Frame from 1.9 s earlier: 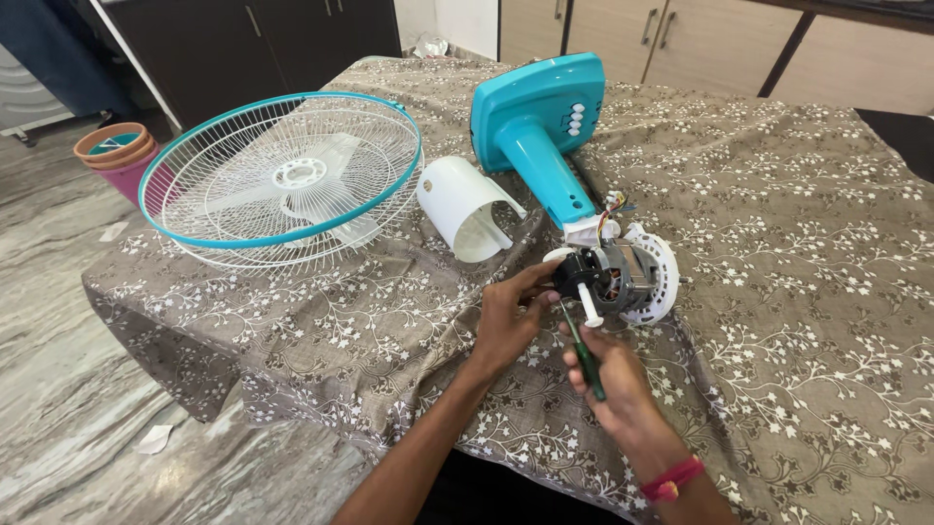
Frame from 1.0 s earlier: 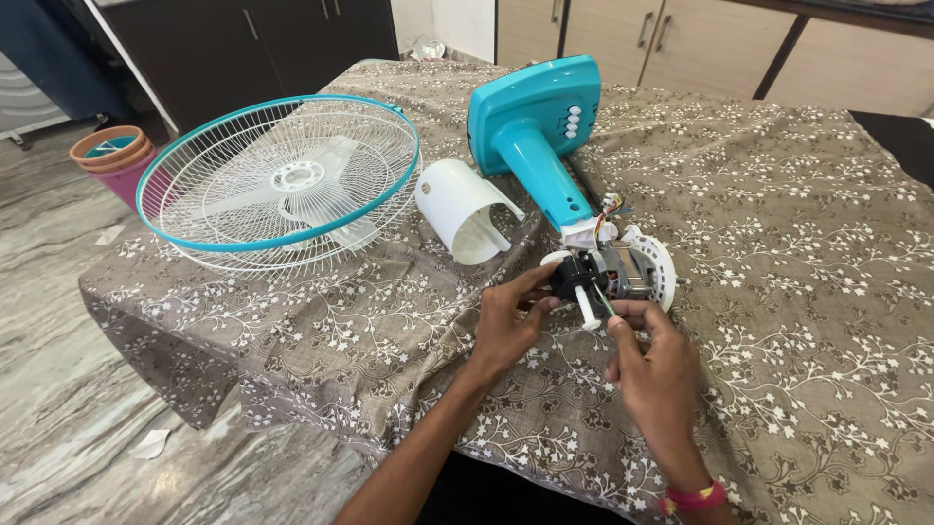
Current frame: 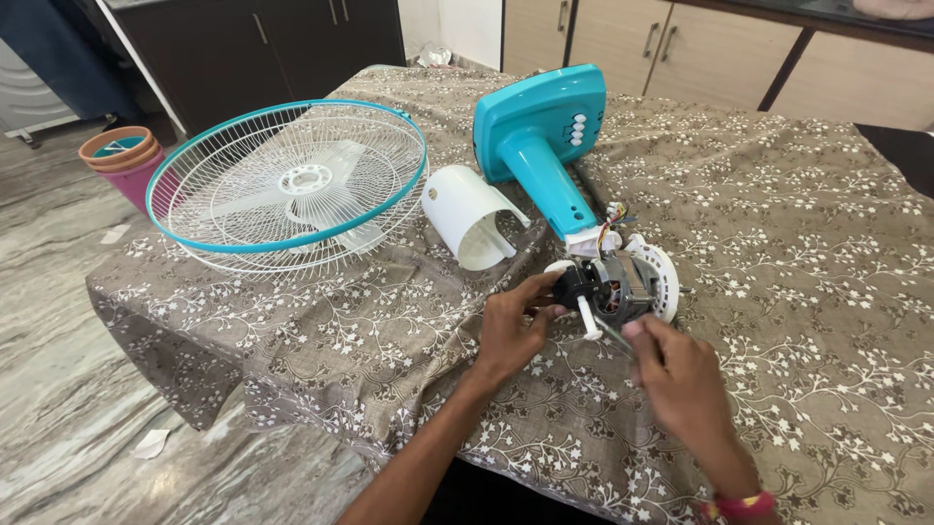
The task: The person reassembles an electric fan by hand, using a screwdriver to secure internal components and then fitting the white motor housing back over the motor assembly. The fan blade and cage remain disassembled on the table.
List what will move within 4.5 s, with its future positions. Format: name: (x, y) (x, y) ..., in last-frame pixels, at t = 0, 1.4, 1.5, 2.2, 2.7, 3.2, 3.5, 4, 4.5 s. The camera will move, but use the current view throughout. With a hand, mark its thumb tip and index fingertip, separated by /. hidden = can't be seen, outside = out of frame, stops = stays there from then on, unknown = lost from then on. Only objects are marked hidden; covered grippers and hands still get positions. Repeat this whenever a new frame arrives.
white plastic motor housing: (473, 217) (473, 217) (473, 217) (473, 217) (477, 212) (485, 222) (458, 204) (520, 256) (525, 257)
teal fan body with motor: (563, 204) (563, 198) (564, 196) (570, 195) (573, 192) stops
left hand: (556, 309)/(562, 273) (547, 307)/(546, 274) (546, 307)/(545, 274) (535, 286)/(540, 271) (477, 203)/(424, 208) (486, 212)/(424, 201) (475, 205)/(394, 210) (536, 268)/(437, 252) (489, 255)/(445, 263)
right hand: (629, 327)/(625, 350) (629, 357)/(624, 230) (629, 355)/(622, 230) (623, 331)/(628, 233) (627, 333)/(632, 231) (629, 334)/(632, 230) (628, 333)/(640, 233) stops

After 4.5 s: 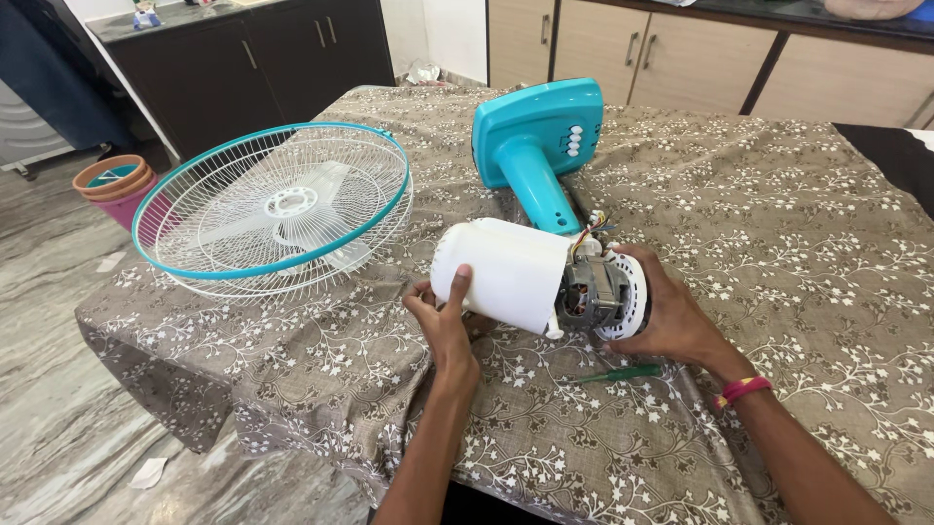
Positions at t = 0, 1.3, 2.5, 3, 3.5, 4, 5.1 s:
white plastic motor housing: (502, 274) (520, 301) (562, 301) (567, 295) stops
left hand: (464, 275)/(426, 283) (474, 295)/(441, 290) (533, 310)/(497, 272) (535, 293)/(503, 261) (532, 281)/(502, 260) (516, 279)/(498, 251) (520, 280)/(509, 253)
right hand: (607, 349)/(615, 248) (602, 352)/(612, 247) (606, 354)/(607, 247) (603, 352)/(608, 246) (605, 351)/(610, 247) (605, 347)/(608, 245) (620, 277)/(616, 250)

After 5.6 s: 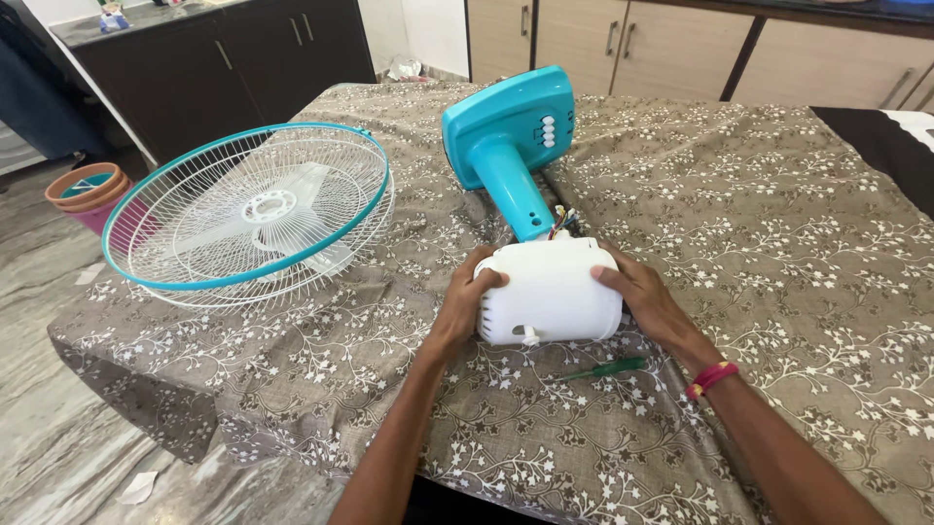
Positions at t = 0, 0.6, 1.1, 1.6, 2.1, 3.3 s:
left hand: (503, 283)/(501, 257) (503, 266)/(499, 258) (513, 275)/(492, 253) (509, 280)/(494, 253) (504, 279)/(508, 272) (470, 267)/(482, 285)
right hand: (599, 270)/(598, 247) (558, 289)/(576, 255) (593, 246)/(587, 247) (592, 237)/(590, 258) (594, 245)/(577, 245) (613, 328)/(585, 243)

